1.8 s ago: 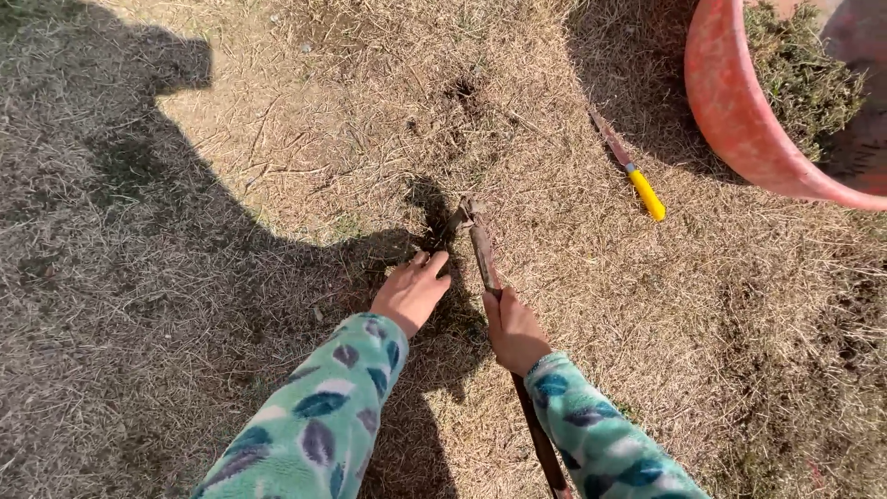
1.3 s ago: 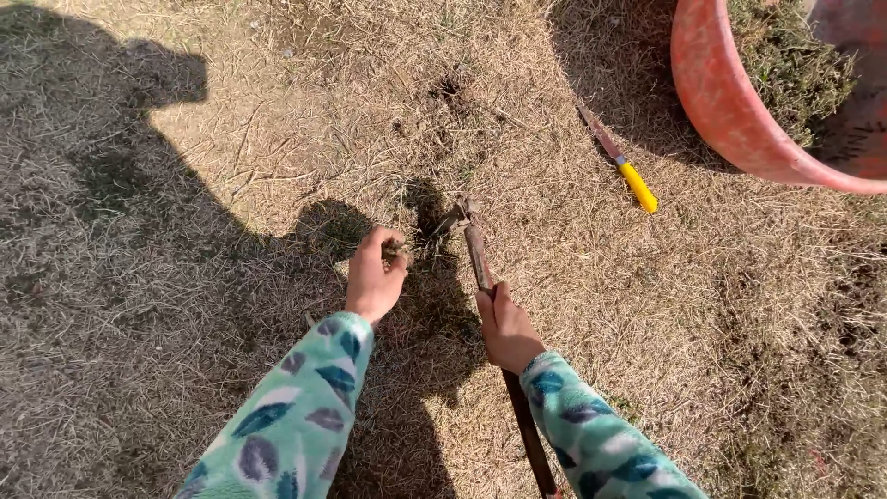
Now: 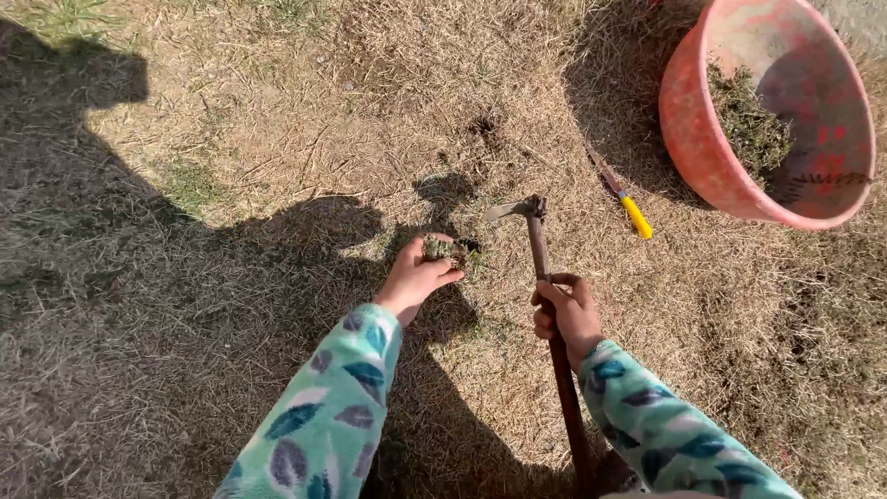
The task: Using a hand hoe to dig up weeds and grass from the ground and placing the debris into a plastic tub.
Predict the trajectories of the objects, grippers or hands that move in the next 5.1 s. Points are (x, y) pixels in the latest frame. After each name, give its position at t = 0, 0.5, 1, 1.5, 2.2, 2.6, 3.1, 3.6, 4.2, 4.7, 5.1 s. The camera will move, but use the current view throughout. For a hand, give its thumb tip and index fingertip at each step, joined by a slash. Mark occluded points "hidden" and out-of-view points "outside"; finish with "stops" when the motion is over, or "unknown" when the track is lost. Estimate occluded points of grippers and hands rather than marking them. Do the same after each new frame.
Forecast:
wooden-handled hand hoe: (546, 294) (598, 309) (631, 318) (613, 317) (596, 320) (555, 287) (547, 278) (562, 281) (580, 315) stops
green weed clump with roots: (443, 251) (539, 241) (731, 175) hidden hidden hidden hidden hidden hidden hidden hidden
small grass tuft with soil: hidden hidden hidden hidden hidden hidden hidden hidden (485, 245) (493, 244) (512, 233)
left hand: (448, 268)/(452, 244) (560, 267)/(549, 226) (768, 198)/(761, 174) (735, 184)/(749, 129) (467, 300)/(501, 286) (431, 339)/(465, 304) (427, 337)/(454, 308) (443, 328)/(455, 314) (486, 269)/(498, 242) (499, 254)/(509, 242) (521, 249)/(515, 233)
right hand: (544, 286)/(554, 281) (595, 302)/(594, 306) (629, 323)/(630, 326) (608, 321)/(613, 327) (574, 319)/(581, 327) (554, 284)/(539, 298) (542, 283)/(533, 301) (553, 291)/(545, 306) (580, 315)/(570, 335) (576, 315)/(569, 337) (572, 317)/(564, 334)

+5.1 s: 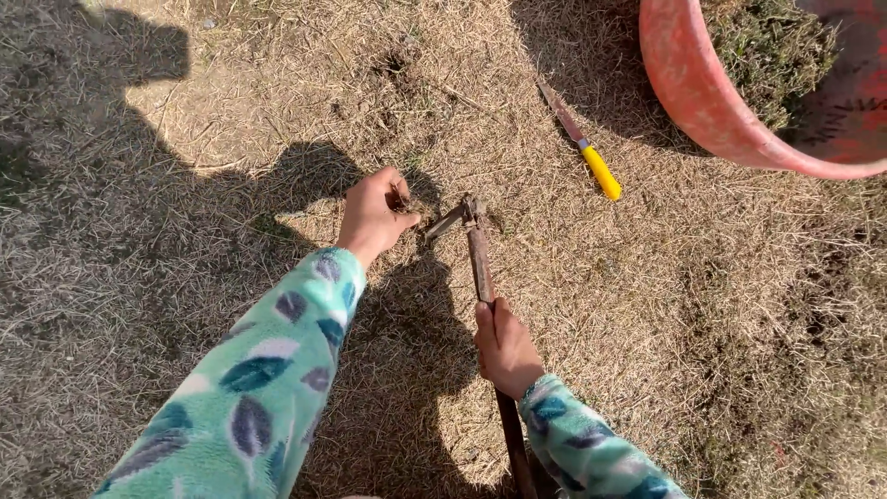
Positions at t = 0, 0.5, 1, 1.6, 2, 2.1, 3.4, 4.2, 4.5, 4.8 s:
wooden-handled hand hoe: (486, 301) (487, 304) (489, 304) (492, 303) (497, 302) (483, 299) (371, 297) (575, 192) (558, 153) (555, 144)
yellow-handled knife: (582, 143) (582, 143) (582, 143) (582, 143) (582, 143) (582, 143) (582, 143) (582, 143) (568, 158) (564, 160)
small grass tuft with soil: (402, 202) (510, 153) (736, 90) hidden hidden hidden hidden hidden hidden hidden
left hand: (416, 222)/(406, 202) (510, 166)/(520, 147) (729, 112)/(737, 70) (443, 198)/(451, 167) (313, 264)/(324, 238) (288, 277)/(299, 250) (340, 339)/(363, 332) (557, 269)/(555, 267) (552, 199)/(546, 200) (589, 186)/(546, 193)
right hand: (479, 305)/(475, 325) (484, 306)/(475, 322) (488, 320)/(484, 313) (496, 308)/(482, 313) (493, 306)/(482, 330) (480, 305)/(470, 331) (365, 283)/(356, 293) (579, 217)/(591, 183) (570, 202)/(587, 171) (553, 196)/(552, 184)

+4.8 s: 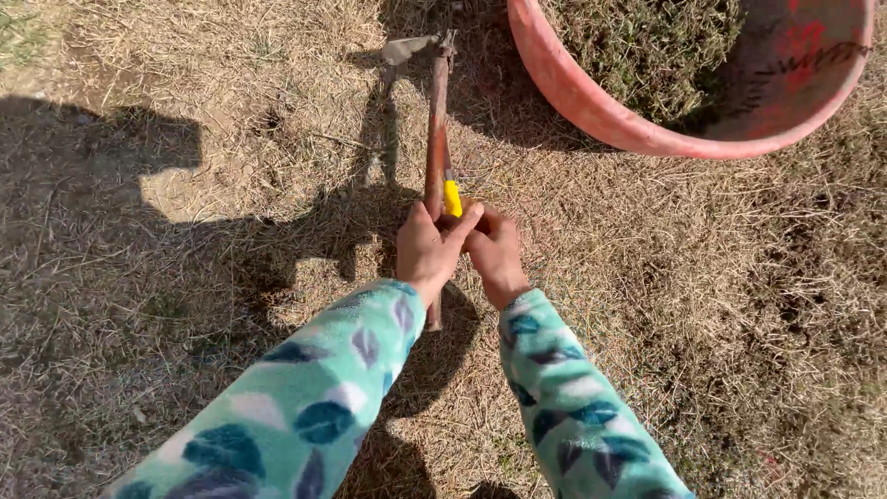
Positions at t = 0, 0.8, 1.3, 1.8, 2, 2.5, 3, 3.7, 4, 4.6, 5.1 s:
wooden-handled hand hoe: (435, 169) (362, 139) (221, 132) (110, 104) (216, 82) (236, 98) (187, 87) (108, 162) (102, 226) (180, 143) (194, 201)
yellow-handled knife: (449, 183) (389, 196) (261, 183) (165, 173) (257, 155) (259, 170) (212, 159) (122, 226) (113, 293) (136, 211) (141, 287)
red plastic tub: (690, 53) (688, 32) (586, 87) (355, 48) (442, 50) (572, 73) (590, 78) (616, 28) (523, 23) (488, 14) (371, 116)
left hand: (476, 207)/(443, 219) (400, 186)/(385, 192) (270, 169)/(260, 177) (176, 158)/(165, 166) (263, 138)/(249, 144) (284, 161)/(270, 165) (235, 140)/(223, 151) (157, 235)/(143, 236) (152, 294)/(130, 283) (176, 233)/(160, 215) (190, 279)/(187, 278)
right hand: (446, 222)/(450, 208) (658, 113)/(641, 140) (474, 212)/(484, 217) (350, 222)/(365, 237) (418, 219)/(431, 235) (547, 231)/(535, 242) (585, 237)/(581, 252) (549, 189)/(554, 206) (507, 181)/(475, 190) (498, 190)/(481, 202) (175, 275)/(216, 277)

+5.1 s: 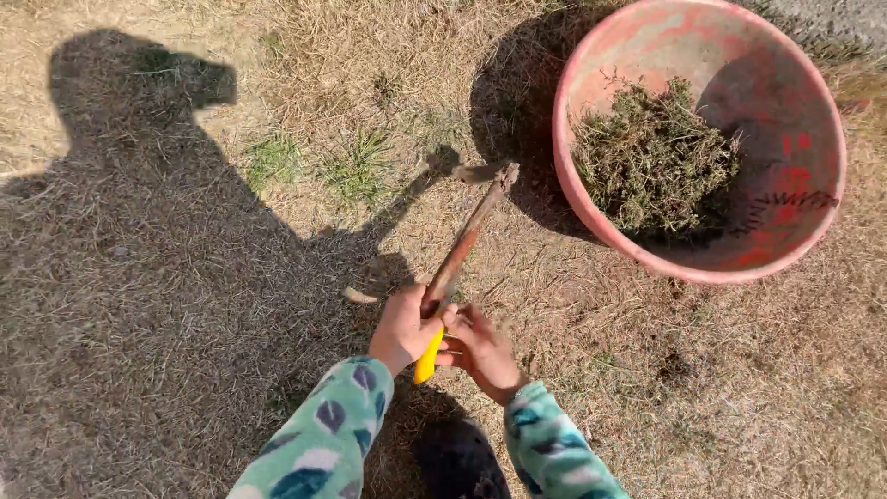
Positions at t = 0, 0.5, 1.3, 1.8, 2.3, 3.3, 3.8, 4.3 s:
wooden-handled hand hoe: (459, 252) (443, 314) (510, 366) (487, 381) (478, 383) (469, 393) (484, 387) (478, 383)
yellow-handled knife: (439, 316) (421, 382) (471, 393) (503, 400) stops
left hand: (457, 311)/(443, 309) (428, 350)/(422, 366) (486, 425)/(480, 431) (417, 399)/(436, 367) (416, 391)/(438, 364) (394, 375)/(424, 353) (387, 380)/(421, 355) (382, 381)/(415, 356)
right hand: (451, 308)/(444, 307) (410, 403)/(418, 366) (494, 366)/(491, 358) (474, 379)/(480, 383) (471, 386)/(468, 401) (464, 394)/(470, 405) (478, 396)/(487, 407) (474, 395)/(471, 407)

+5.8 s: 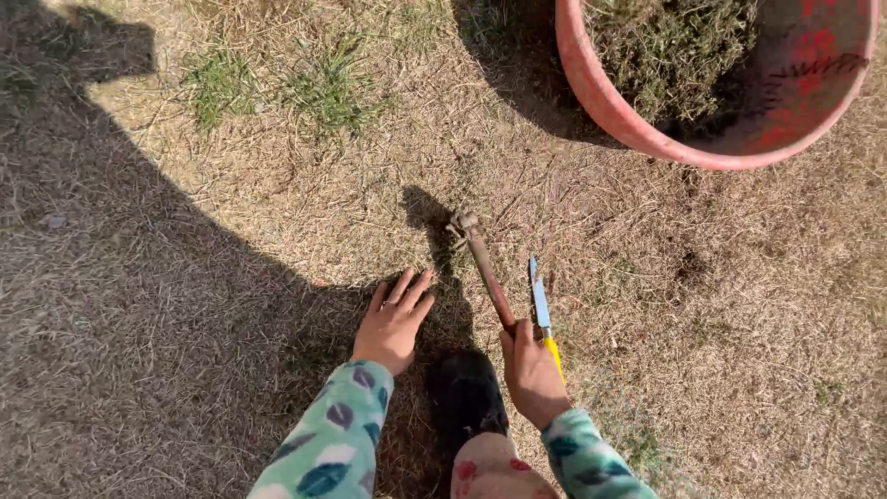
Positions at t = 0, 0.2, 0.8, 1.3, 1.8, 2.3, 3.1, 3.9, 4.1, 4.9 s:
wooden-handled hand hoe: (506, 316) (568, 269) (516, 307) (570, 238) (532, 305) (522, 309) (518, 314) (594, 259) (515, 321) (527, 314)
left hand: (401, 334)/(437, 296) (395, 333)/(438, 297) (395, 332)/(437, 298) (398, 332)/(433, 299) (380, 317)/(410, 297) (398, 367)/(403, 295) (375, 345)/(398, 293) stops
right hand: (511, 335)/(514, 339) (559, 306)/(550, 311) (518, 323)/(518, 337) (566, 264)/(544, 276) (521, 312)/(521, 331) (515, 319)/(514, 335) (517, 320)/(515, 333) (580, 290)/(560, 303) (509, 324)/(514, 337) (521, 326)/(520, 345)

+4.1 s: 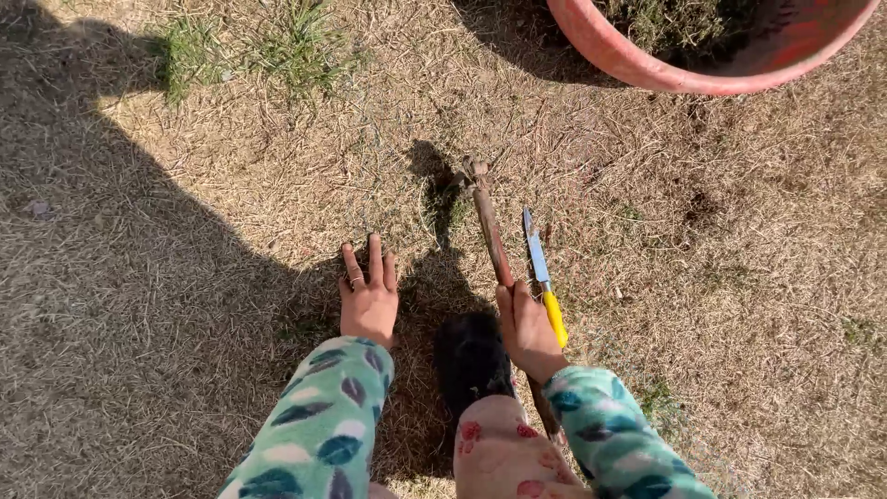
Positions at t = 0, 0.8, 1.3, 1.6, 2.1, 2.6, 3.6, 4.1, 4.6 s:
wooden-handled hand hoe: (504, 277) (516, 269) (514, 279) (567, 227) (524, 278) (510, 290) (587, 194) (504, 286) (519, 284)
left hand: (363, 316)/(387, 257) (364, 316)/(391, 258) (365, 309)/(389, 260) (366, 313)/(390, 258) (365, 316)/(388, 258) (364, 315)/(389, 259) (376, 329)/(389, 258) (359, 310)/(387, 259) (352, 304)/(390, 257)
right hand: (498, 281)/(505, 294) (509, 281)/(511, 301) (505, 295)/(507, 315) (558, 264)/(540, 280) (520, 289)/(517, 306) (504, 299)/(508, 313) (572, 242)/(550, 257) (502, 297)/(502, 319) (521, 300)/(518, 320)

